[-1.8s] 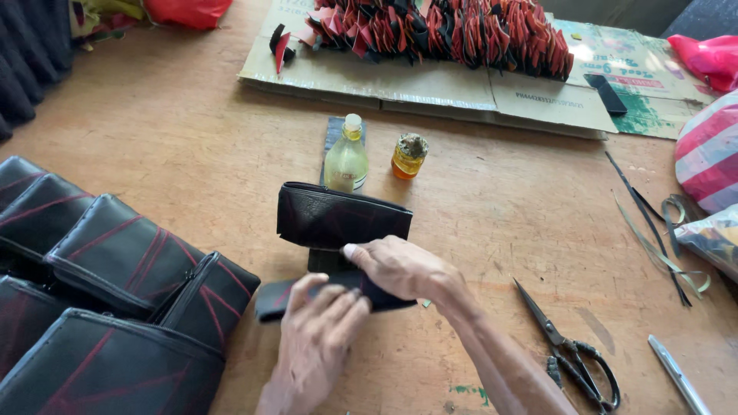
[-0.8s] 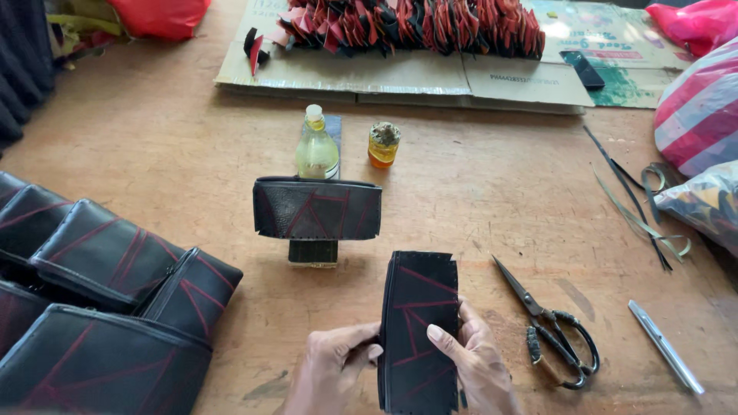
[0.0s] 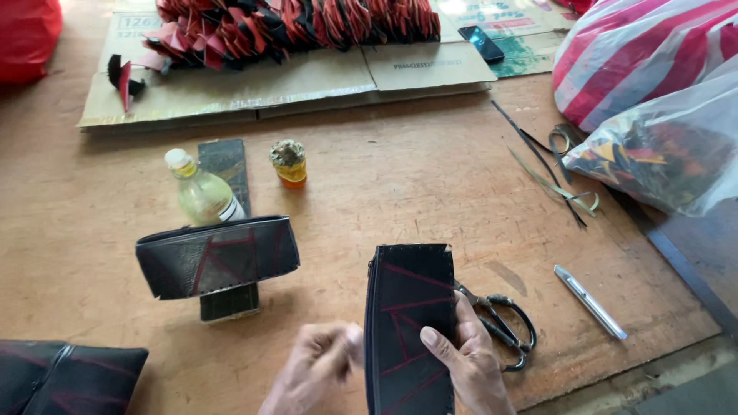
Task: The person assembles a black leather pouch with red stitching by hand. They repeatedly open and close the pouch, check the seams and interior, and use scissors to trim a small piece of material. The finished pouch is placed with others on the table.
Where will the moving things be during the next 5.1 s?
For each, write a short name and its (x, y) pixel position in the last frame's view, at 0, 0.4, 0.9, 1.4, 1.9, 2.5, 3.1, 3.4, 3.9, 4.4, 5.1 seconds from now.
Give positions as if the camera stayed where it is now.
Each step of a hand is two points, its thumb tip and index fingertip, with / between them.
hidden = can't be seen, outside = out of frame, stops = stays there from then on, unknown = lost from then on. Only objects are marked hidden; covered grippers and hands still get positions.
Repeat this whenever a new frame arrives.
black leather pouch with red stitching: (411, 334) (397, 312) (370, 356) (372, 403) (371, 411) (351, 380) (361, 379) (361, 382) (359, 364) (359, 362) (360, 353)
left hand: (358, 334)/(367, 349) (372, 324)/(358, 286) (357, 375)/(369, 357) (347, 406)/(377, 388) (342, 411)/(366, 392) (358, 384)/(359, 362) (359, 362)/(362, 351) (360, 374)/(370, 364) (356, 334)/(364, 342) (355, 334)/(375, 333) (363, 339)/(361, 343)
right hand: (424, 326)/(426, 287) (403, 320)/(417, 302) (393, 354)/(385, 340) (388, 363)/(371, 369) (405, 379)/(384, 374) (375, 385)/(377, 356) (390, 349)/(396, 341) (397, 352)/(406, 345) (394, 330)/(386, 325) (388, 334)/(390, 327) (377, 334)/(389, 329)

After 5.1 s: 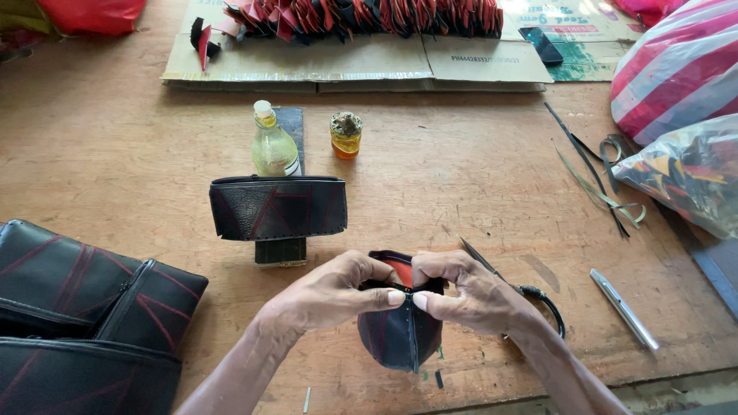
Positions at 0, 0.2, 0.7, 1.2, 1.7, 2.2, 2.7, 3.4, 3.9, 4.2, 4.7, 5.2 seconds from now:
black leather pouch with red stitching: (400, 316) (398, 309) (393, 311) (397, 302) (392, 268) (403, 316) (404, 310) (400, 312) (400, 323) (410, 323) (411, 335) (413, 338)
left hand: (407, 302)/(401, 308) (401, 287)/(403, 292) (395, 297)/(391, 297) (398, 298)/(395, 285) (368, 276)/(370, 251) (374, 325)/(367, 267) (394, 302)/(393, 265) (396, 299)/(398, 279) (395, 307)/(392, 298) (393, 295)/(401, 287) (399, 309)/(407, 308) (406, 305)/(414, 312)
right hand: (419, 301)/(428, 299) (414, 292)/(418, 292) (418, 305)/(420, 289) (413, 298)/(420, 282) (431, 325)/(428, 281) (439, 302)/(425, 306) (428, 314)/(428, 291) (414, 296)/(419, 291) (423, 314)/(418, 307) (415, 305)/(415, 302) (431, 306)/(427, 315) (427, 312)/(431, 315)

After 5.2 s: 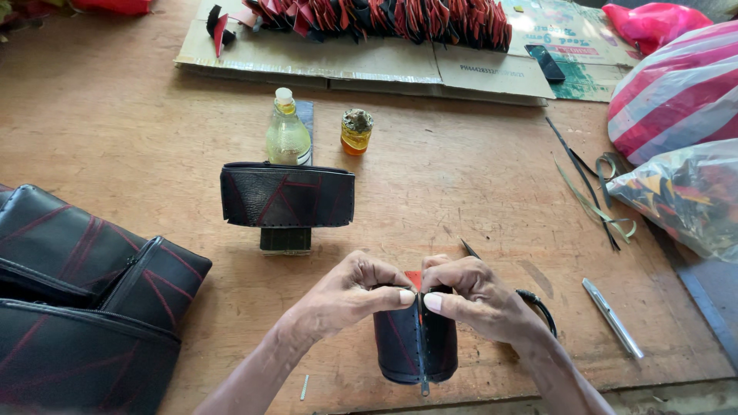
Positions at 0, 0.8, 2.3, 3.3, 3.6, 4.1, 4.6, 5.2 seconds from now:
black leather pouch with red stitching: (415, 331) (416, 323) (423, 325) (418, 327) (411, 316) (399, 294) (404, 296) (392, 312)
left hand: (410, 298)/(417, 306) (413, 289)/(412, 297) (417, 313)/(415, 304) (419, 317)/(418, 301) (399, 306)/(411, 286) (394, 280)/(404, 273) (418, 300)/(421, 280) (383, 285)/(397, 280)
right hand: (431, 306)/(434, 311) (428, 296)/(438, 306) (444, 309)/(445, 306) (417, 292)/(430, 305) (438, 276)/(440, 247) (424, 306)/(421, 277) (428, 299)/(426, 290) (438, 319)/(425, 299)

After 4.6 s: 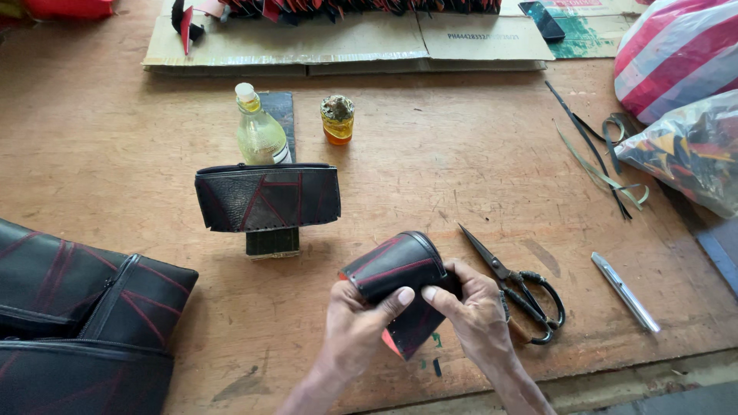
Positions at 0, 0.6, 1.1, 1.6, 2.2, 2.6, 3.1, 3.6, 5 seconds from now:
black leather pouch with red stitching: (399, 288) (386, 307) (384, 303) (380, 281) (376, 294) (399, 286) (385, 349) (388, 343) (388, 282)
left hand: (412, 294)/(415, 271) (373, 282)/(389, 274) (390, 300)/(385, 273) (400, 312)/(402, 292) (393, 312)/(396, 292) (402, 351)/(421, 341) (387, 314)/(390, 286) (399, 318)/(397, 311) (373, 298)/(376, 269)
right hand: (426, 289)/(424, 279) (436, 310)/(422, 289) (438, 302)/(429, 299) (436, 320)/(432, 292) (433, 299)/(425, 291) (460, 256)/(415, 255) (428, 328)/(418, 331) (422, 316)/(422, 319) (413, 312)/(435, 253)

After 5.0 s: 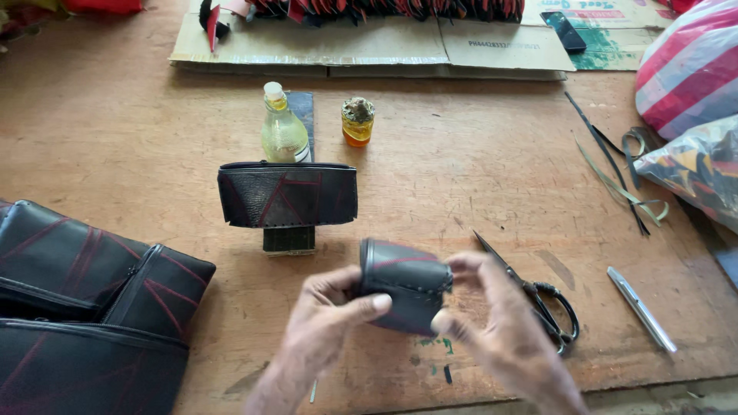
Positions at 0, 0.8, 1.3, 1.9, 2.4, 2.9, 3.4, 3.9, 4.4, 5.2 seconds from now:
black leather pouch with red stitching: (404, 286) (405, 309) (417, 316) (418, 320) (405, 291) (417, 405) (416, 387) (420, 387) (419, 385) (406, 304)
left hand: (389, 301)/(392, 272) (400, 302)/(409, 285) (366, 291)/(399, 298) (386, 304)/(405, 298) (417, 334)/(417, 289) (426, 399)/(436, 374) (427, 372)/(441, 355) (431, 371)/(440, 357) (423, 382)/(428, 354) (362, 362)/(360, 360)
right hand: (428, 317)/(451, 259) (424, 320)/(417, 294) (439, 327)/(427, 294) (438, 322)/(427, 300) (436, 325)/(424, 279) (429, 398)/(416, 346) (452, 354)/(431, 333) (446, 355)/(440, 328) (426, 338)/(414, 315) (435, 326)/(433, 307)

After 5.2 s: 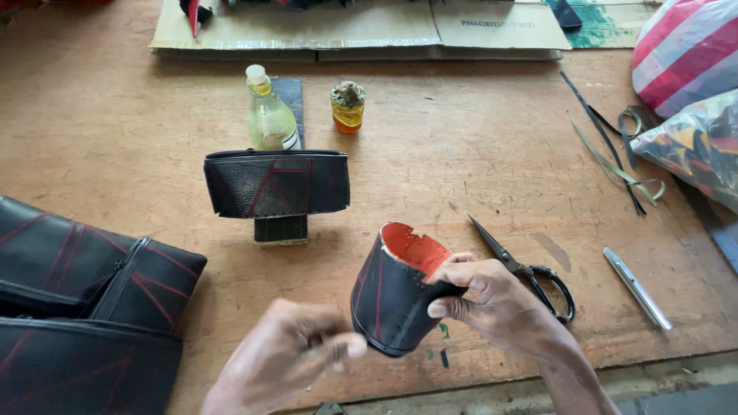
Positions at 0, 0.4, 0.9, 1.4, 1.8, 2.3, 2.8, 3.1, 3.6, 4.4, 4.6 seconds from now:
black leather pouch with red stitching: (401, 290) (397, 295) (402, 313) (416, 337) (411, 344) stops
left hand: (357, 350)/(356, 347) (403, 344)/(397, 335) (352, 243)/(375, 229) (373, 265)/(405, 260) (401, 288)/(405, 273) (408, 290)/(406, 268) (409, 291)/(406, 268) (406, 291)/(409, 271) (399, 287)/(407, 261) stops
right hand: (431, 312)/(428, 293) (406, 360)/(404, 324) (471, 263)/(443, 261) (428, 299)/(416, 278) (416, 308)/(418, 284) (413, 305)/(420, 293) (412, 305)/(418, 295) (429, 298)/(422, 277) (411, 283)/(413, 283) (419, 297)/(415, 280) (416, 298)/(416, 285)

